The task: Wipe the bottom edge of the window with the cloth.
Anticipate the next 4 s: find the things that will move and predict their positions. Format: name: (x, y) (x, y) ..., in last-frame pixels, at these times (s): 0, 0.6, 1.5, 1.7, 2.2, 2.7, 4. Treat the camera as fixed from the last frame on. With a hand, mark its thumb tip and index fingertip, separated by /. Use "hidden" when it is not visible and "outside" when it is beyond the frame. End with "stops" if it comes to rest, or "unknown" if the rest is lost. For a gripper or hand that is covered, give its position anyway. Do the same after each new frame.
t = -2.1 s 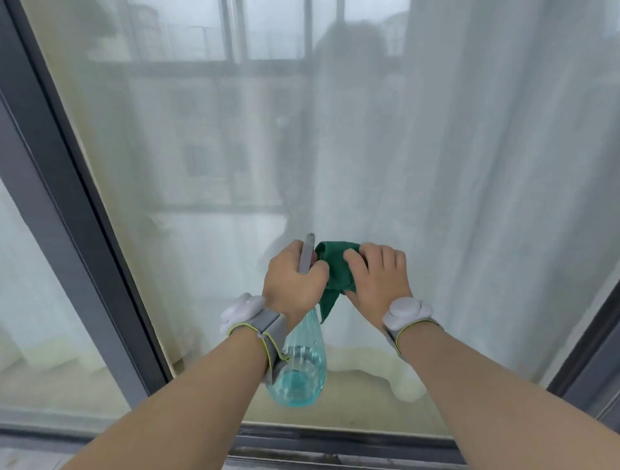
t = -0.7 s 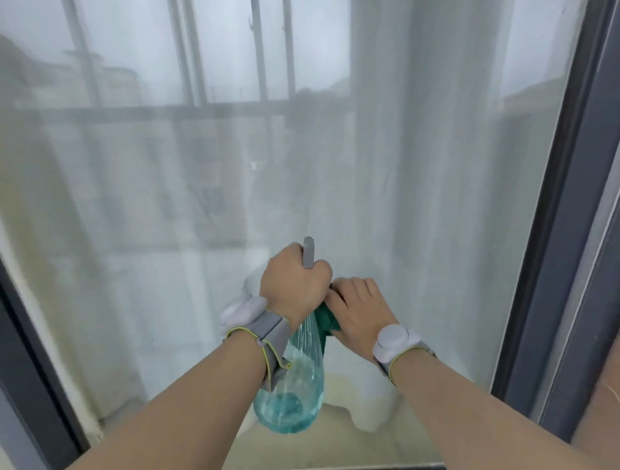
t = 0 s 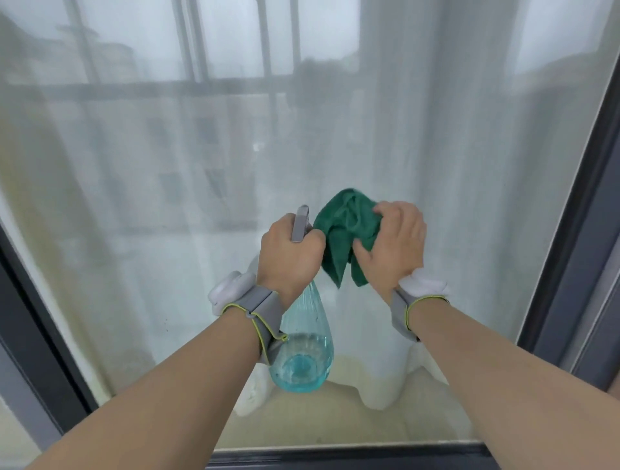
teal spray bottle: (302, 325) (293, 321) (443, 360) (436, 340) (431, 323) (431, 326) (495, 319)
green cloth: (347, 231) (356, 225) (461, 299) (445, 281) (435, 260) (447, 259) (545, 233)
left hand: (313, 236)/(307, 241) (306, 232)/(303, 236) (457, 250)/(454, 261) (445, 234)/(440, 242) (445, 225)/(433, 230) (448, 228)/(434, 232) (526, 225)/(510, 231)
right hand: (357, 234)/(376, 208) (355, 248)/(379, 219) (453, 302)/(463, 271) (436, 275)/(445, 248) (431, 271)/(442, 248) (443, 274)/(465, 248) (530, 236)/(564, 238)

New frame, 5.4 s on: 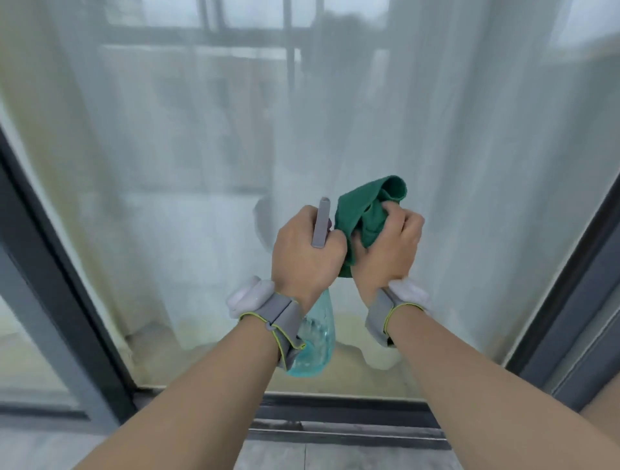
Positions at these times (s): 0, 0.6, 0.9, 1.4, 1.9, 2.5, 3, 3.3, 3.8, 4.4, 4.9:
teal spray bottle: (315, 315) (301, 406) (284, 439) (240, 438) (129, 438) (91, 409) (89, 384) (88, 393) (67, 378) (68, 376) (128, 362)
green cloth: (366, 215) (346, 349) (324, 394) (311, 393) (215, 375) (139, 335) (154, 328) (162, 333) (118, 309) (135, 262) (213, 315)
left hand: (331, 233)/(324, 237) (315, 346)/(313, 341) (284, 368)/(283, 366) (256, 373)/(256, 367) (159, 362)/(162, 360) (114, 332)/(121, 334) (108, 307)/(111, 306) (105, 312)/(104, 319) (77, 300)/(77, 303) (81, 300)/(87, 301) (146, 287)/(150, 286)
right hand: (352, 228)/(380, 203) (344, 350)/(358, 330) (316, 380)/(316, 387) (307, 378)/(310, 385) (210, 361)/(217, 364) (135, 344)/(139, 329) (148, 330)/(152, 324) (165, 340)/(174, 321) (143, 311)/(131, 294) (145, 283)/(145, 247) (220, 335)/(219, 299)

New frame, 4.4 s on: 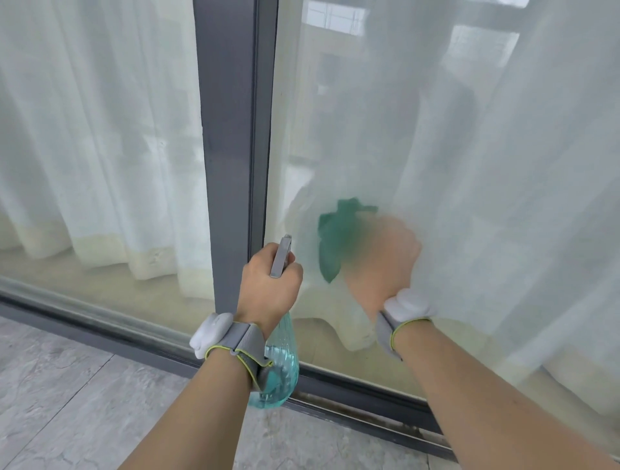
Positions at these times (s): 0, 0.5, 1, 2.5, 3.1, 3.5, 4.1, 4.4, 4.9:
teal spray bottle: (280, 346) (348, 347) (396, 380) (482, 397) (537, 437) (527, 422) (515, 400) (502, 380) (489, 373)
green cloth: (341, 233) (407, 309) (408, 336) (483, 361) (516, 354) (525, 294) (491, 302) (547, 281) (489, 289)
left hand: (294, 264)/(293, 266) (367, 265)/(371, 265) (420, 298)/(411, 302) (496, 308)/(496, 307) (533, 324)/(539, 337) (541, 322)/(527, 320) (523, 298)/(515, 296) (506, 279)/(503, 283) (493, 274)/(495, 277)
right hand: (344, 257)/(361, 218) (409, 333)/(423, 294) (410, 345)/(418, 309) (484, 369)/(481, 334) (509, 369)/(520, 330) (525, 312)/(549, 277) (465, 314)/(491, 284) (573, 281)/(597, 255) (477, 289)/(492, 264)

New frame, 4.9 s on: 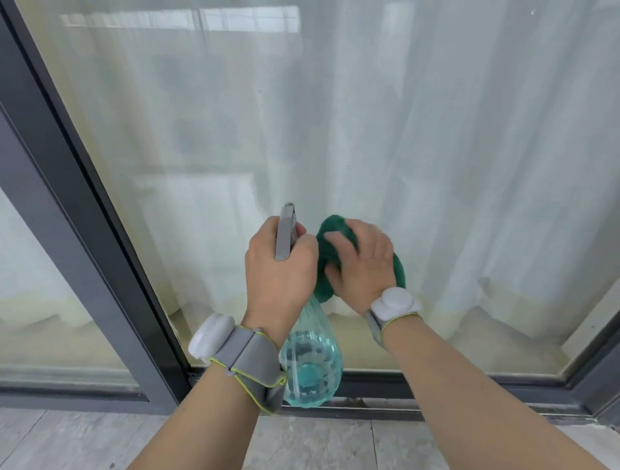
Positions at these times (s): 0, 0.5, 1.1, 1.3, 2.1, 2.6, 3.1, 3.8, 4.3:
teal spray bottle: (309, 334) (311, 343) (335, 335) (380, 343) (505, 386) (490, 377) (473, 360) (455, 357) (432, 349)
green cloth: (341, 254) (347, 253) (390, 258) (425, 253) (496, 281) (480, 284) (509, 241) (455, 264) (485, 248)
left hand: (304, 242)/(304, 243) (309, 253)/(307, 256) (339, 242)/(341, 240) (375, 251)/(378, 252) (507, 286)/(504, 288) (490, 283)/(487, 292) (474, 276)/(463, 277) (457, 269)/(448, 268) (435, 262)/(432, 265)
right hand: (335, 256)/(335, 230) (339, 256)/(339, 231) (399, 260)/(403, 229) (434, 249)/(447, 211) (479, 294)/(511, 261) (465, 293)/(471, 273) (517, 235)/(550, 220) (443, 276)/(446, 244) (474, 244)/(523, 228)

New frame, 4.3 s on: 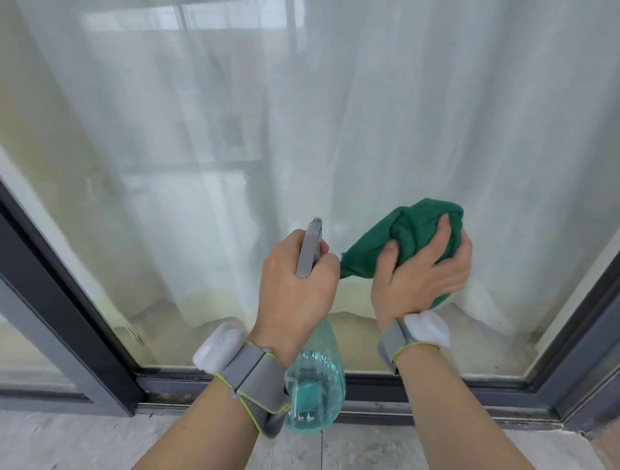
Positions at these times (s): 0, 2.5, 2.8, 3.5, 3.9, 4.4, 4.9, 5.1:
teal spray bottle: (315, 354) (495, 369) (544, 398) (532, 383) (517, 364) (524, 369) (464, 384) (368, 396)
green cloth: (407, 240) hidden (559, 298) (563, 271) (566, 261) (596, 257) (465, 330) (400, 326)
left hand: (327, 257)/(328, 260) (524, 265)/(505, 266) (589, 293)/(570, 292) (575, 285)/(555, 288) (563, 277)/(544, 277) (572, 278)/(550, 279) (491, 294)/(479, 293) (396, 307)/(386, 309)

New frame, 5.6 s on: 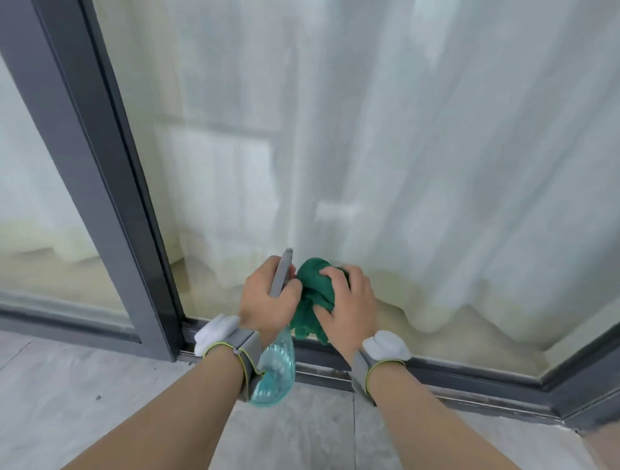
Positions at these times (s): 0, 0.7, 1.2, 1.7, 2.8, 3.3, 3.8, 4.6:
teal spray bottle: (277, 349) (178, 358) (174, 378) (165, 347) (153, 341) (129, 347) (125, 350) (142, 332)
green cloth: (315, 296) (230, 307) (233, 325) (224, 295) (212, 290) (237, 308) (220, 304) (194, 267)
left hand: (294, 282)/(295, 280) (192, 296)/(192, 292) (199, 306)/(197, 310) (178, 287)/(178, 285) (171, 289)/(174, 284) (148, 291)/(153, 284) (145, 294)/(150, 288) (152, 277)/(152, 273)
right hand: (317, 306)/(323, 273) (237, 298)/(257, 288) (229, 319)/(238, 323) (245, 293)/(232, 283) (209, 283)/(201, 292) (224, 317)/(221, 313) (214, 320)/(208, 313) (213, 251)/(195, 253)

